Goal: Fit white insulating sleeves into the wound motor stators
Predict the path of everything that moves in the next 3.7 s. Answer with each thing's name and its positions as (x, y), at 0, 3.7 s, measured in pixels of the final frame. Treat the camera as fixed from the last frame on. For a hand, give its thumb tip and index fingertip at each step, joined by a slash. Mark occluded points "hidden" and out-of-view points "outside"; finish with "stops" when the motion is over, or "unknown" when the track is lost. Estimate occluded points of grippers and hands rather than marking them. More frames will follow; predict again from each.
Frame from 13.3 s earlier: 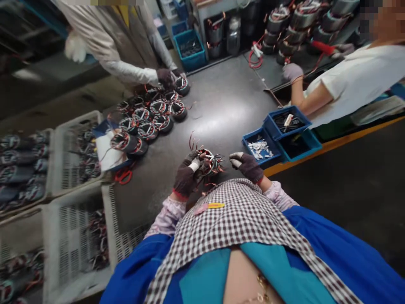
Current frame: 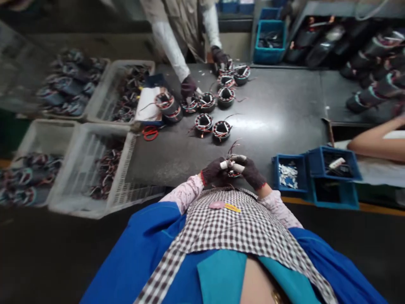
wound motor stator: (234, 167) (196, 140)

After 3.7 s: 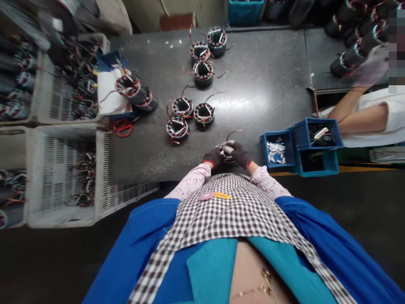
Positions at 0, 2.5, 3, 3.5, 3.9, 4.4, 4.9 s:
wound motor stator: (204, 115) (204, 115) (204, 115) (204, 115) (204, 117) (189, 104) (189, 104)
wound motor stator: (228, 153) (228, 155) (222, 155) (191, 146) (167, 138) (168, 120) (170, 96)
right hand: (225, 150)/(222, 152) (221, 156)/(222, 157) (231, 139)/(231, 141) (230, 154)/(229, 156) (201, 125)/(200, 126) (213, 117)/(213, 118) unknown

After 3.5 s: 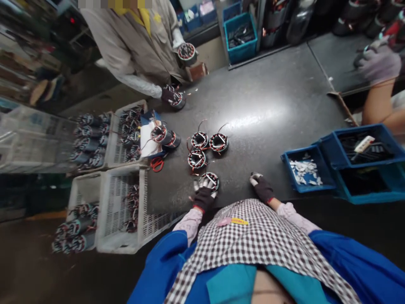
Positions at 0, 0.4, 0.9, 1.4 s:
wound motor stator: (219, 144) (219, 143) (205, 134) (205, 134)
wound motor stator: (210, 172) (189, 168) (188, 153) (187, 135)
right hand: (249, 178)/(248, 180) (217, 152)/(216, 153) (226, 145)/(227, 145) unknown

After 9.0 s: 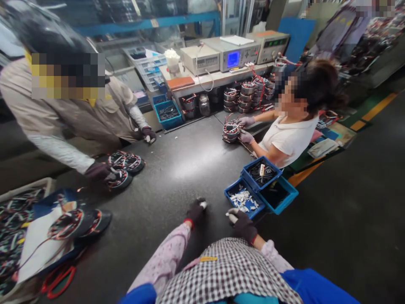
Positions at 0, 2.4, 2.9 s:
wound motor stator: hidden (141, 225) (187, 211)
left hand: (206, 205)/(208, 202) (155, 232)/(151, 229) (190, 229)/(193, 220)

